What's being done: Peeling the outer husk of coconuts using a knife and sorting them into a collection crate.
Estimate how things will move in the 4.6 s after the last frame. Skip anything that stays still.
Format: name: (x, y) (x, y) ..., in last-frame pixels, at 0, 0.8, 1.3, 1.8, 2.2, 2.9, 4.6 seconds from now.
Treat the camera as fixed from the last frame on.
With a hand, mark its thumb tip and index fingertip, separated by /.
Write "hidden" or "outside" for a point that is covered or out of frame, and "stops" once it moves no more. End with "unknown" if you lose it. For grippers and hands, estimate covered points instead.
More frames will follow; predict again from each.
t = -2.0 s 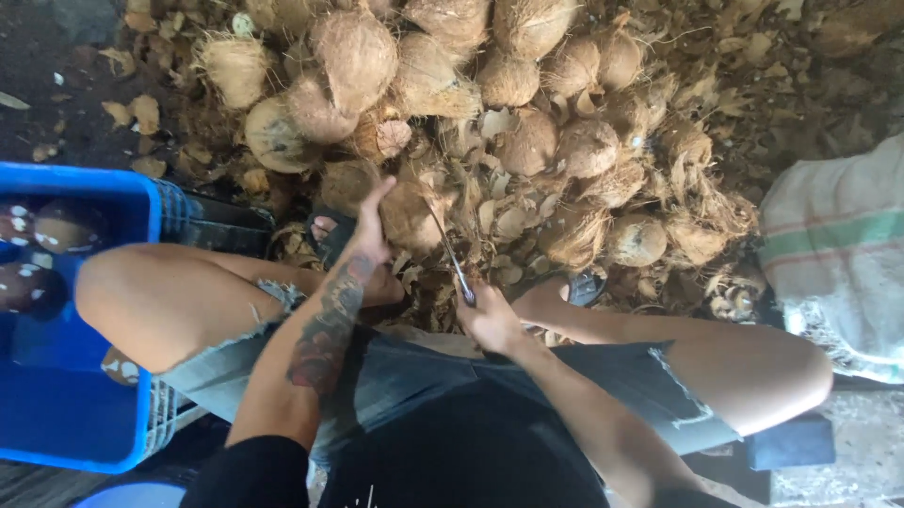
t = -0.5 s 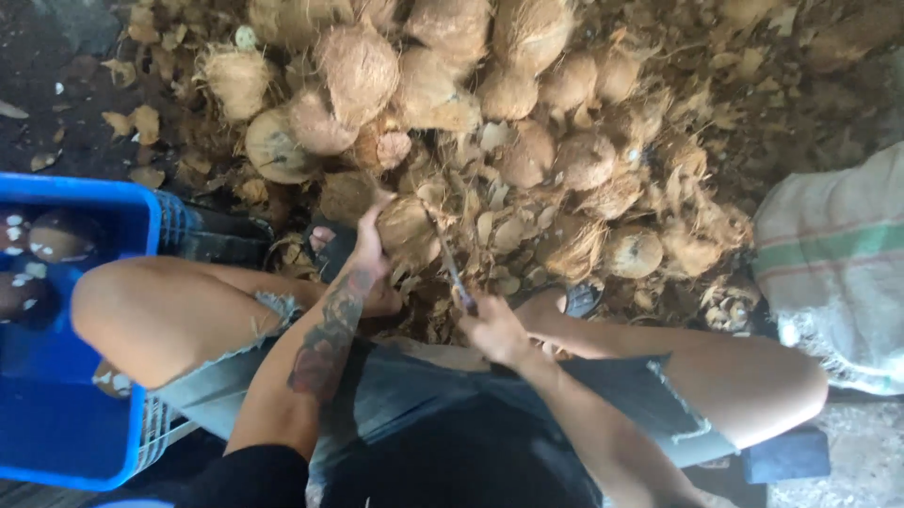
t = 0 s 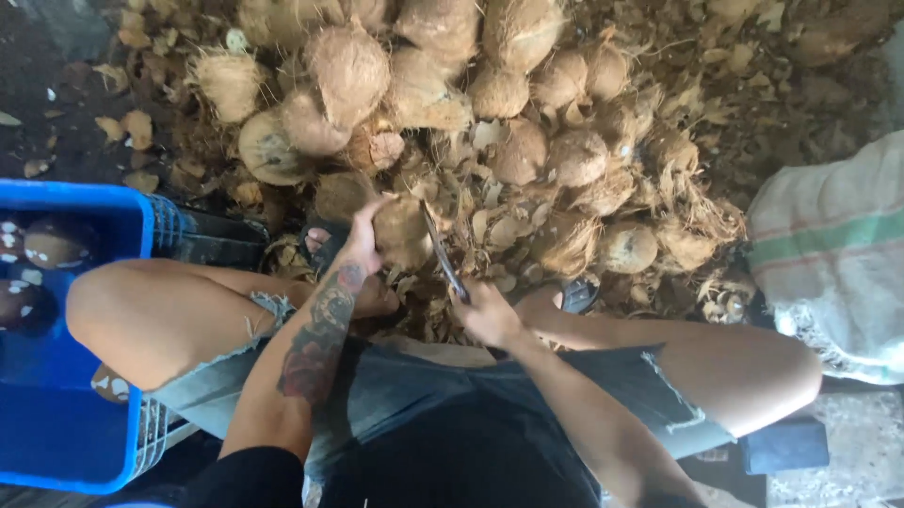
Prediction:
brown coconut: (403, 233) (395, 194) (420, 215) (403, 220) (408, 220) (415, 222) (401, 212)
curved machete knife: (442, 257) (441, 253) (498, 220) (481, 284) (566, 272) (456, 260) (471, 277)
left hand: (393, 196)/(399, 200) (375, 167)/(393, 172) (393, 178)/(425, 166) (371, 187)/(398, 188) (385, 193)/(406, 195) (395, 195)/(405, 197) (371, 195)/(387, 182)
right hand: (455, 304)/(458, 314) (463, 319)/(470, 304) (450, 276)/(451, 280) (468, 303)/(464, 300) (481, 298)/(476, 298) (459, 313)/(461, 316) (458, 315)/(466, 345)

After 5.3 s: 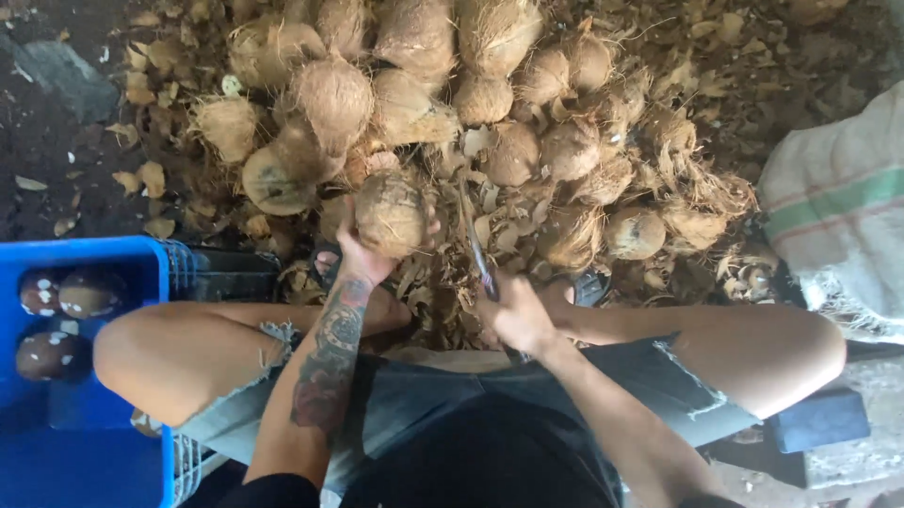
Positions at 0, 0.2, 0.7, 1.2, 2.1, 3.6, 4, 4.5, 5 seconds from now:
brown coconut: (391, 214) (401, 222) (407, 230) (407, 229) (398, 233) (401, 234) (403, 235) (414, 224) (406, 225)
curved machete knife: (476, 251) (594, 266) (530, 251) (514, 253) (488, 266) (457, 272) (600, 277) (475, 270) (591, 365)
left hand: (346, 199)/(391, 190) (373, 201)/(400, 200) (383, 206)/(406, 205) (366, 200)/(395, 196) (367, 205)/(392, 198) (367, 209)/(393, 211) (367, 206)/(401, 202) (408, 211)/(401, 199) (398, 206)/(407, 204)
right hand: (480, 308)/(483, 333) (485, 304)/(483, 311) (483, 347)/(477, 368) (490, 294)/(495, 320) (489, 317)/(489, 334) (467, 329)/(471, 339) (500, 334)/(493, 346) (462, 334)/(473, 347) (471, 328)/(465, 342)

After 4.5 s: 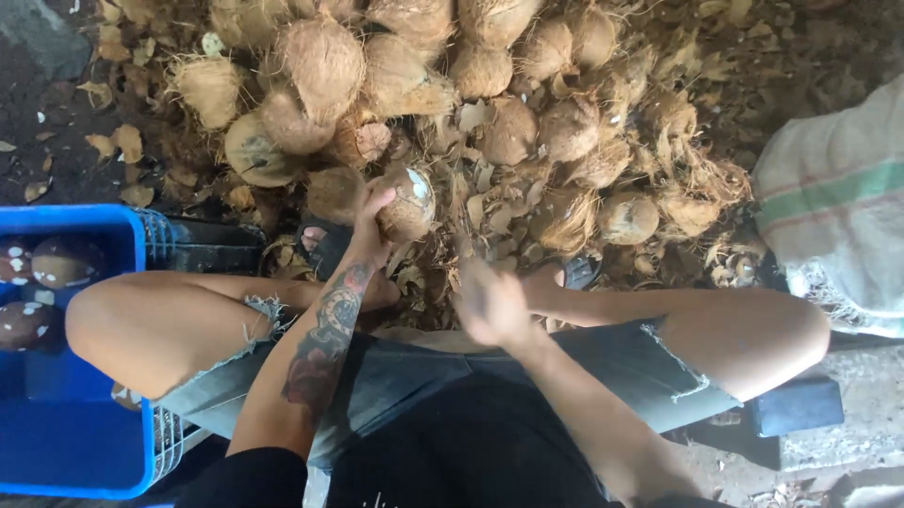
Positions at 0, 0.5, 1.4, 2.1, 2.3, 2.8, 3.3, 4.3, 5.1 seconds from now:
brown coconut: (404, 205) (396, 205) (392, 194) (384, 205) (396, 216) (393, 208) (382, 204) (397, 199) (393, 199)
curved machete knife: (466, 254) (582, 349) (481, 238) (561, 308) (446, 253) (470, 260) (434, 245) (465, 241) (445, 238)
left hand: (397, 191)/(390, 178) (387, 186)/(396, 183) (359, 178)/(381, 176) (365, 183)/(377, 180) (378, 191)/(384, 187) (358, 190)/(371, 183) (354, 178)/(380, 180) (375, 178)/(393, 173) (368, 173)/(393, 177)
right hand: (452, 319)/(463, 332) (462, 312)/(456, 327) (473, 283)/(477, 294) (470, 291)/(470, 290) (454, 297)/(461, 308) (452, 301)/(461, 325) (457, 307)/(456, 290) (450, 334)/(454, 348) (460, 293)/(463, 294)

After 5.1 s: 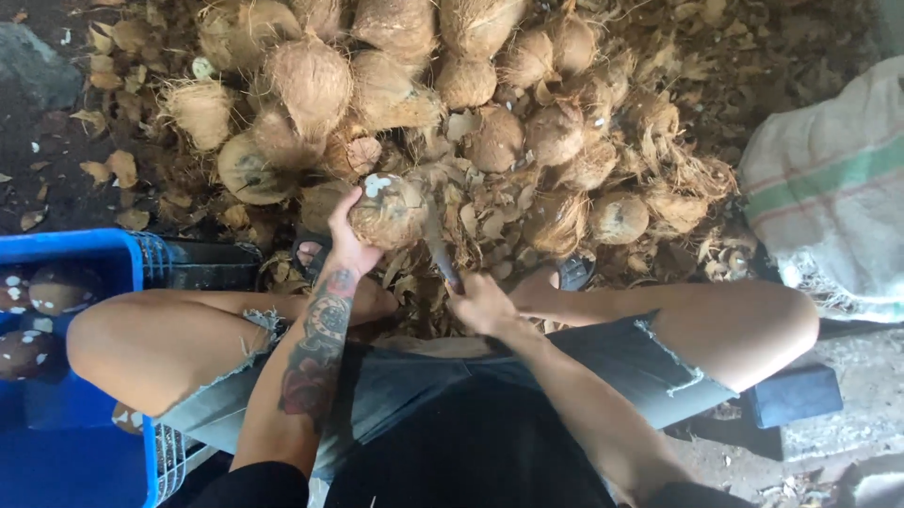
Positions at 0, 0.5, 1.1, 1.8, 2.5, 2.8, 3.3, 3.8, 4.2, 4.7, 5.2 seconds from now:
brown coconut: (387, 212) (384, 214) (387, 214) (377, 209) (383, 212) (383, 211) (400, 236) (387, 218) (389, 229) (387, 223) (384, 216)
curved machete knife: (439, 247) (436, 254) (457, 269) (480, 237) (544, 237) (465, 254) (462, 263) (460, 266) (543, 298) (565, 307) (453, 293)
left hand: (361, 188)/(386, 191) (361, 194)/(378, 190) (344, 192)/(372, 189) (330, 188)/(360, 179) (355, 195)/(375, 191) (350, 185)/(371, 182) (389, 201)/(394, 204) (356, 194)/(372, 194) (365, 192)/(381, 202) (363, 194)/(379, 199) (349, 198)/(368, 193)
right hand: (457, 301)/(460, 301) (456, 305)/(462, 313) (462, 306)/(470, 321) (478, 293)/(479, 310) (462, 297)/(464, 300) (467, 300)/(474, 312) (469, 296)/(474, 318) (460, 324)/(460, 331) (464, 323)/(467, 291) (469, 310)/(464, 316) (447, 337)/(445, 344)

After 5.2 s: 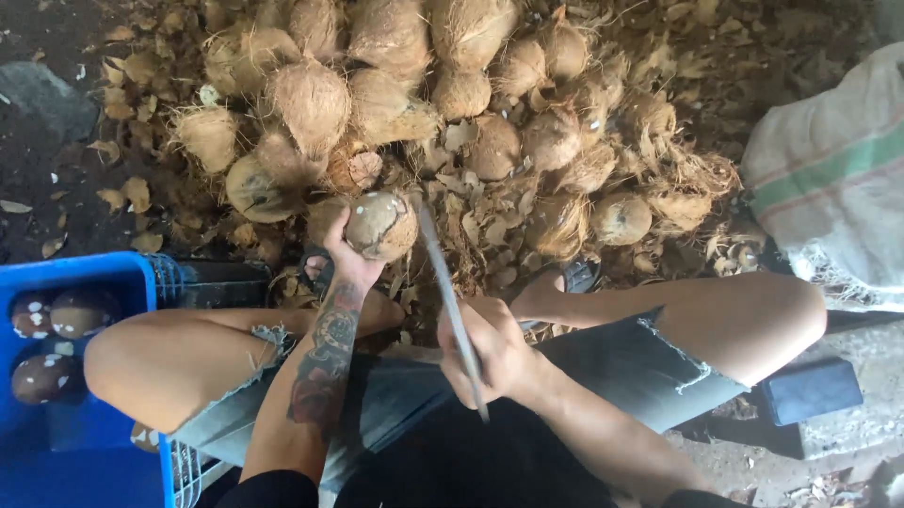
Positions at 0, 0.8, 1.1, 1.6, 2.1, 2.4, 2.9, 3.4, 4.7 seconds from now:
curved machete knife: (448, 296) (449, 263) (523, 229) (492, 243) (472, 236) (430, 258) (458, 262) (544, 281) (460, 274)
left hand: (346, 210)/(364, 205) (385, 211)/(384, 201) (368, 202)/(384, 204) (358, 195)/(373, 198) (355, 198)/(383, 201) (356, 200)/(376, 205) (357, 201)/(380, 208) (355, 200)/(379, 210) (357, 215)/(373, 213)
right hand: (444, 340)/(443, 347) (451, 314)/(463, 327) (481, 290)/(475, 307) (478, 289)/(473, 293) (470, 297)/(476, 309) (446, 316)/(455, 317) (462, 309)/(462, 316) (451, 306)/(454, 303) (462, 319)/(465, 332)

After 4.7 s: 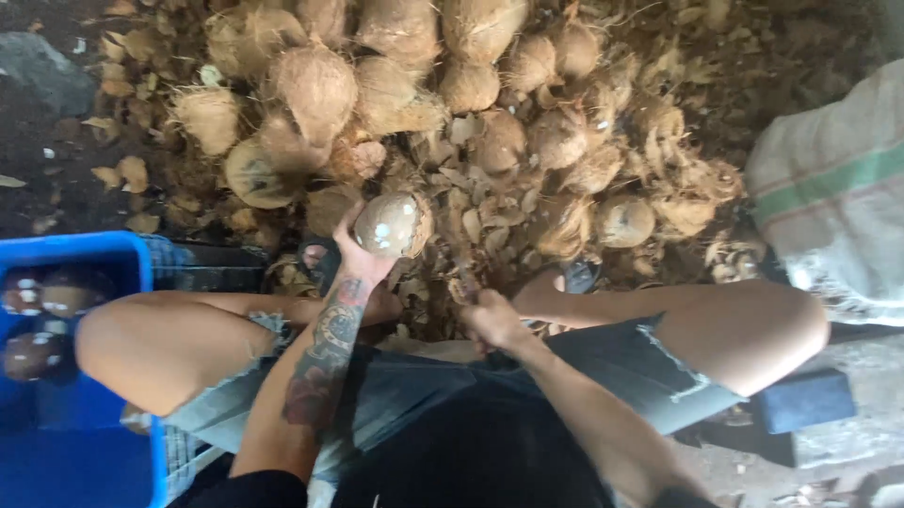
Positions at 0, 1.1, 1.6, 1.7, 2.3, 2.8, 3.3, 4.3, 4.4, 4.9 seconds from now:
brown coconut: (391, 226) (389, 227) (402, 235) (401, 222) (390, 227) (403, 247) (407, 248) (382, 220) stops
curved machete knife: (463, 268) (465, 256) (449, 260) (443, 253) (478, 255) (464, 262) (473, 262) (429, 257) (466, 257) (449, 270)
left hand: (362, 203)/(379, 202) (358, 196)/(382, 195) (382, 213)/(385, 205) (379, 199)/(393, 195) (360, 199)/(379, 197) (399, 212)/(406, 211) (400, 213)/(404, 212) (354, 194)/(384, 190) (333, 194)/(371, 184) (352, 186)/(371, 188)
right hand: (463, 314)/(466, 327) (464, 303)/(472, 327) (457, 313)/(462, 312) (461, 320)/(467, 320) (477, 300)/(479, 311) (490, 312)/(493, 315) (500, 315)/(503, 318) (448, 313)/(453, 304) (460, 311)/(466, 315) (449, 313)/(456, 333)

